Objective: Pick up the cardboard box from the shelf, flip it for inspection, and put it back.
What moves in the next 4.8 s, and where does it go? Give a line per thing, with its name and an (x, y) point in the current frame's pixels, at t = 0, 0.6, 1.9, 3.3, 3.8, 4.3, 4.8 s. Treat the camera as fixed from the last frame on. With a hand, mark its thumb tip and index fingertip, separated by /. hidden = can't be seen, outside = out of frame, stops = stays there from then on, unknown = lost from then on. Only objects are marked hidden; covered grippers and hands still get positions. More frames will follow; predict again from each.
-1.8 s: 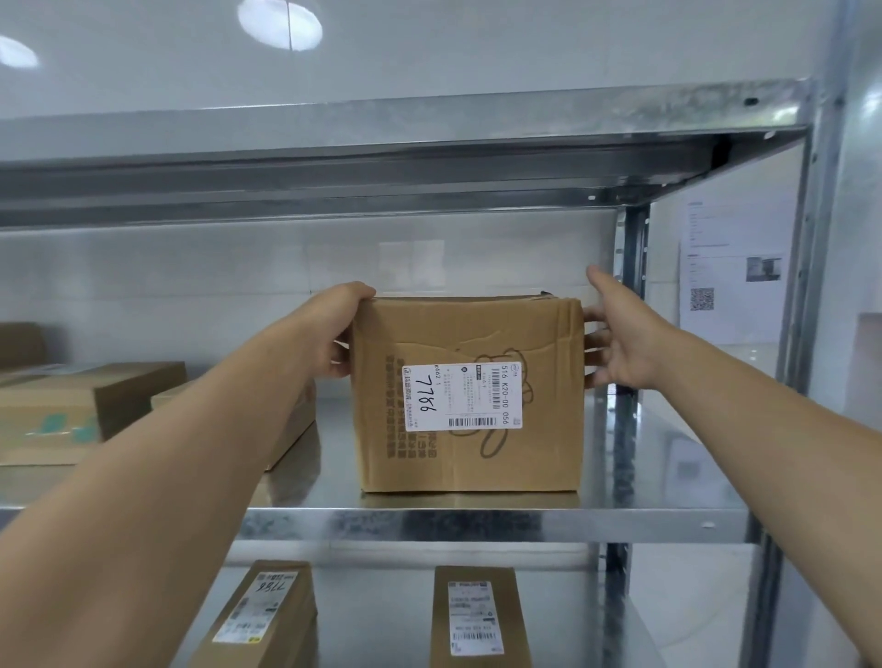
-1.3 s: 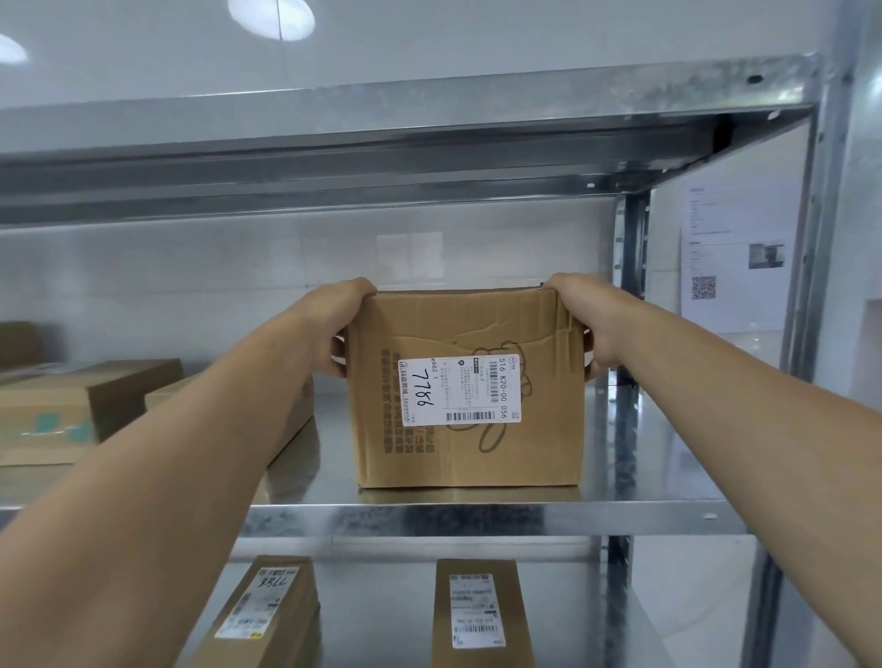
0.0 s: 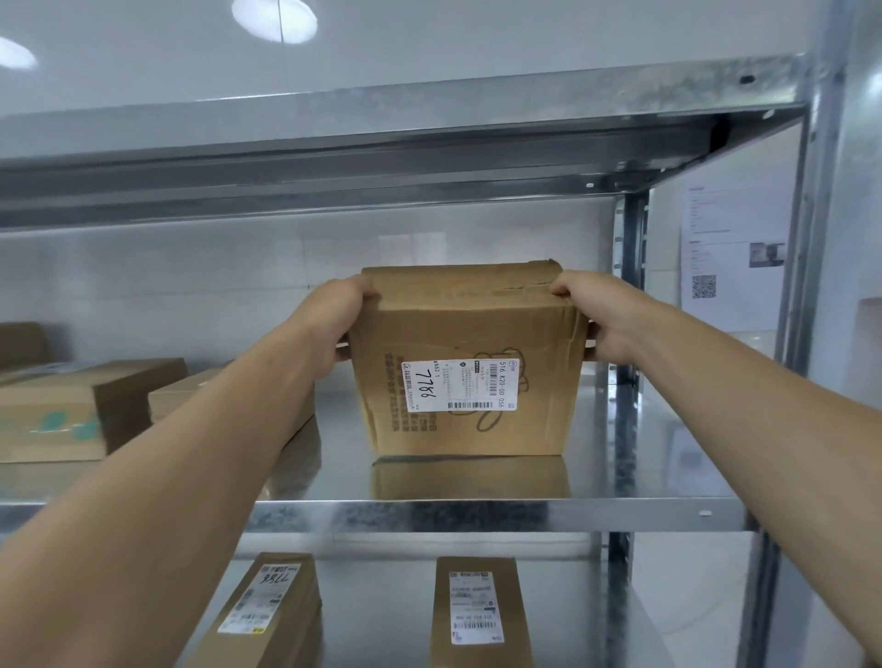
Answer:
large cardboard box with cartoon print and white label: (469, 361) (463, 353) (463, 422) (464, 423) (470, 407) (448, 375) (440, 371)
left hand: (374, 290)/(377, 300) (350, 282)/(368, 330) (386, 377)/(378, 396) (387, 383)/(380, 394) (353, 379)/(357, 400) (351, 318)/(368, 328) (387, 245)/(378, 276)
right hand: (550, 297)/(553, 301) (582, 277)/(557, 317) (526, 368)/(530, 384) (533, 381)/(539, 387) (554, 372)/(548, 382) (534, 372)/(519, 359) (504, 267)/(487, 318)

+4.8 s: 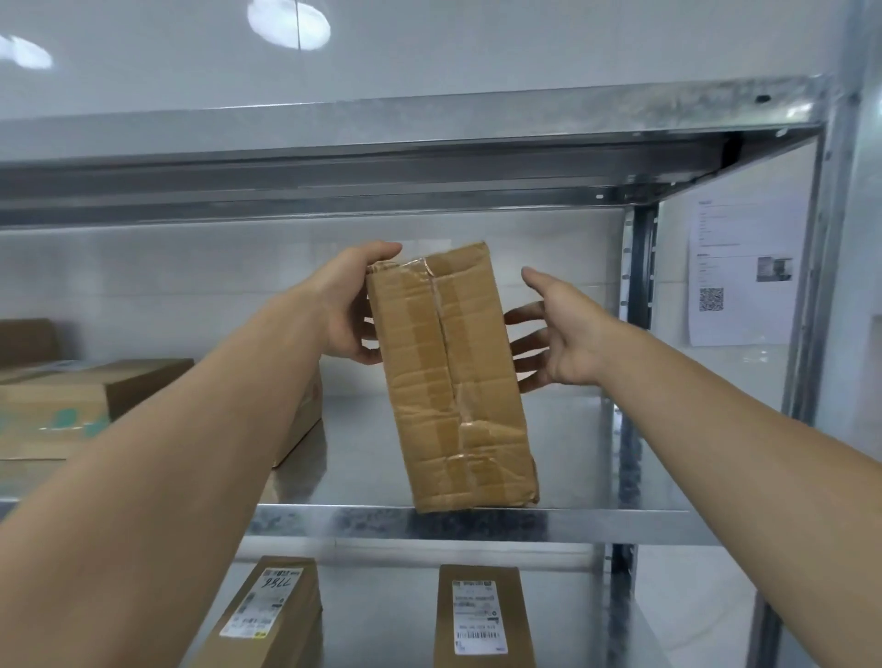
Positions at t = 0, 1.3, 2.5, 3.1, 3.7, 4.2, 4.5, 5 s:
large cardboard box with cartoon print and white label: (452, 379) (468, 395) (470, 362) (468, 406) (476, 411) stops
left hand: (403, 253)/(394, 284) (450, 265)/(444, 291) (392, 272)/(423, 318) (399, 281)/(443, 338) (439, 299)/(440, 333) (443, 319)/(443, 327) (439, 325)/(438, 332) (433, 301)/(440, 343)
right hand: (517, 277)/(499, 327) (488, 279)/(496, 307) (535, 276)/(509, 306) (538, 279)/(510, 332) (502, 285)/(497, 321) (497, 317)/(494, 332) (495, 321)/(491, 335) (499, 316)/(500, 333)

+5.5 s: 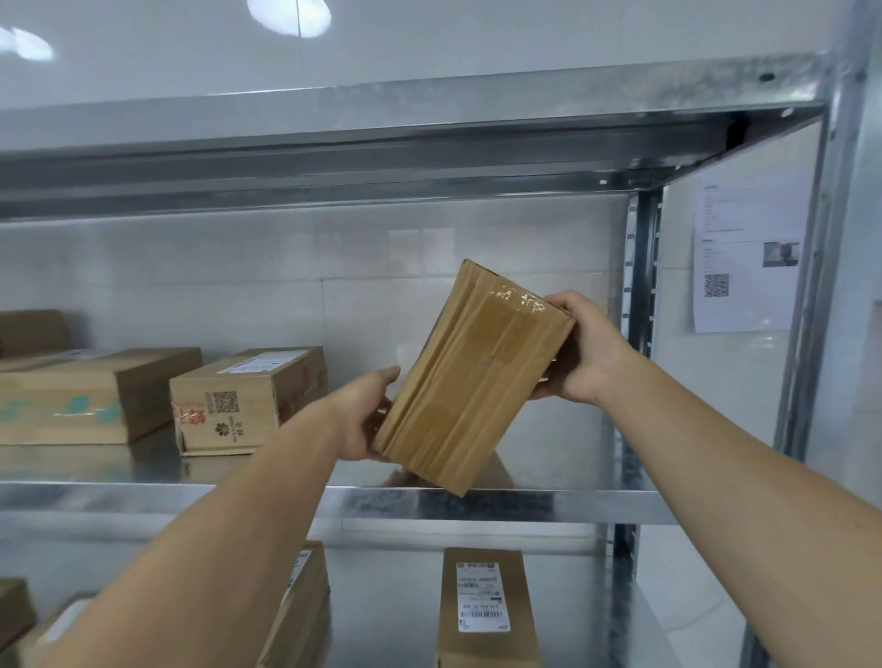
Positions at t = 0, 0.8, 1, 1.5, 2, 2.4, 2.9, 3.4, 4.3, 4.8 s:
large cardboard box with cartoon print and white label: (471, 377) (491, 410) (500, 410) (498, 407) (476, 413) (476, 413) hidden hidden hidden hidden
left hand: (398, 369)/(406, 415) (409, 334)/(428, 367) (416, 338)/(442, 369) (414, 344)/(430, 373) (300, 299)/(309, 304) (18, 410)/(14, 421) outside outside outside outside
right hand: (533, 311)/(530, 324) (580, 316)/(542, 376) (573, 340)/(543, 376) (571, 343)/(547, 369) (434, 259)/(418, 268) (165, 385)/(146, 403) outside outside outside outside

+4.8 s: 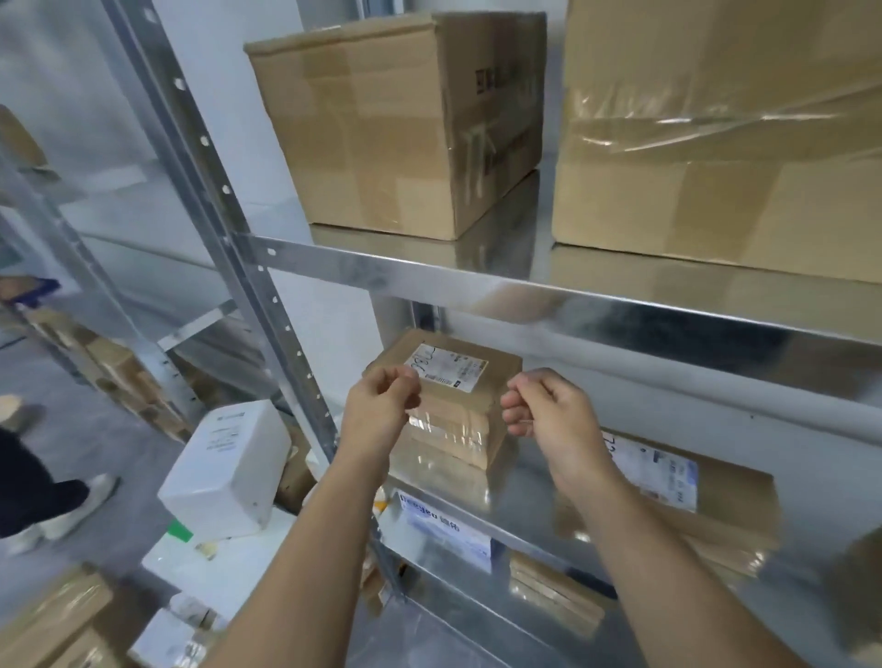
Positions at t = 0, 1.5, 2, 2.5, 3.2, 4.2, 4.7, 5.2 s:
left hand: (412, 376)/(417, 381) (392, 346)/(406, 372) (378, 348)/(398, 362) (363, 347)/(389, 363) (372, 359)/(392, 366) (366, 348)/(388, 361) (370, 346)/(394, 361) (373, 358)/(392, 362)
right hand: (518, 383)/(506, 392) (517, 390)/(492, 405) (538, 390)/(511, 407) (533, 393)/(510, 406) (521, 401)/(499, 405) (530, 394)/(512, 394) (529, 397)/(507, 404) (528, 402)/(515, 394)

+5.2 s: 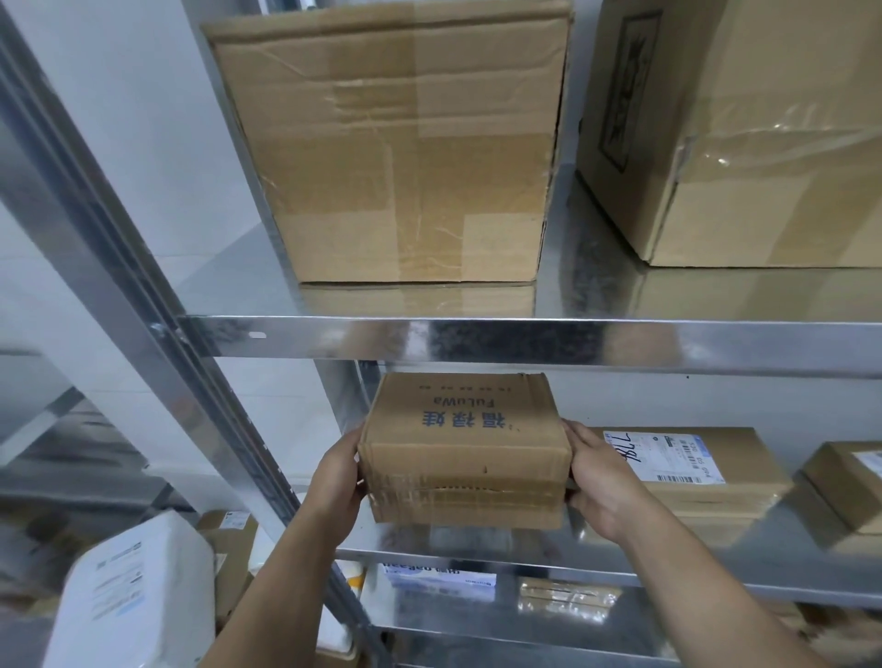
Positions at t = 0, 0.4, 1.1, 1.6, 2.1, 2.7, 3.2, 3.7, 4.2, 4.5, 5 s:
small FuLuWa cardboard box with white label: (464, 449) (463, 453) (461, 456) (459, 461) (464, 463) (462, 463) (463, 480) (470, 485) (469, 497) (466, 483) (466, 500)
left hand: (365, 425)/(390, 423) (366, 434)/(392, 427) (363, 424)/(383, 410) (369, 435)/(393, 427) (406, 435)/(438, 452) (402, 442)/(429, 451) (424, 449)/(445, 449) (421, 437)/(432, 438) (413, 448)/(423, 455) (411, 449)/(420, 454) (408, 452)/(428, 441)
right hand: (558, 426)/(540, 421) (557, 435)/(535, 426) (546, 436)/(533, 445) (555, 468)/(534, 459) (530, 434)/(498, 469) (517, 452)/(500, 473) (521, 465)/(499, 453) (518, 463)/(506, 433) (514, 476)/(504, 444) (521, 478)/(501, 446) (524, 441)/(504, 441)

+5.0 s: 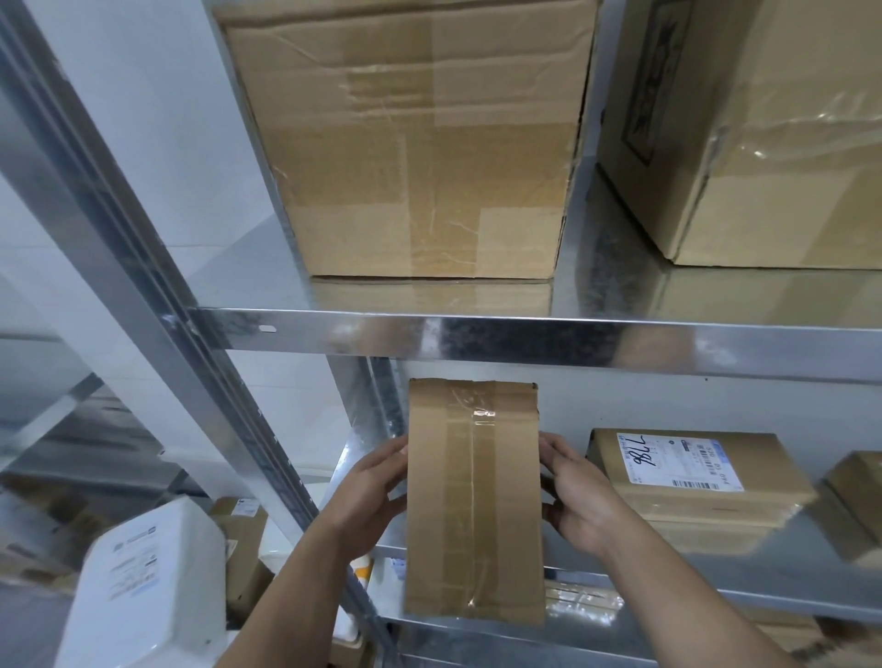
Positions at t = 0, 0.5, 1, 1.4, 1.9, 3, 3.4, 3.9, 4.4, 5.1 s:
small FuLuWa cardboard box with white label: (474, 499) (479, 481) (480, 470) (477, 464) (471, 477) (466, 478) (466, 478) (471, 464) (467, 461) (462, 457)
left hand: (417, 448)/(438, 438) (419, 452)/(432, 427) (422, 468)/(437, 442) (422, 468)/(438, 450) (419, 470)/(432, 427) (418, 447)/(427, 436) (414, 441)/(426, 429) (394, 453)/(411, 445) (414, 437)/(423, 415) (418, 431)/(419, 416)
right hand: (535, 441)/(515, 440) (531, 433)/(516, 433) (529, 440)/(516, 428) (528, 441)/(514, 456) (532, 441)/(509, 432) (522, 440)/(522, 436) (523, 440)/(521, 436) (542, 442)/(523, 431) (526, 461)/(508, 458) (497, 433)/(481, 447)

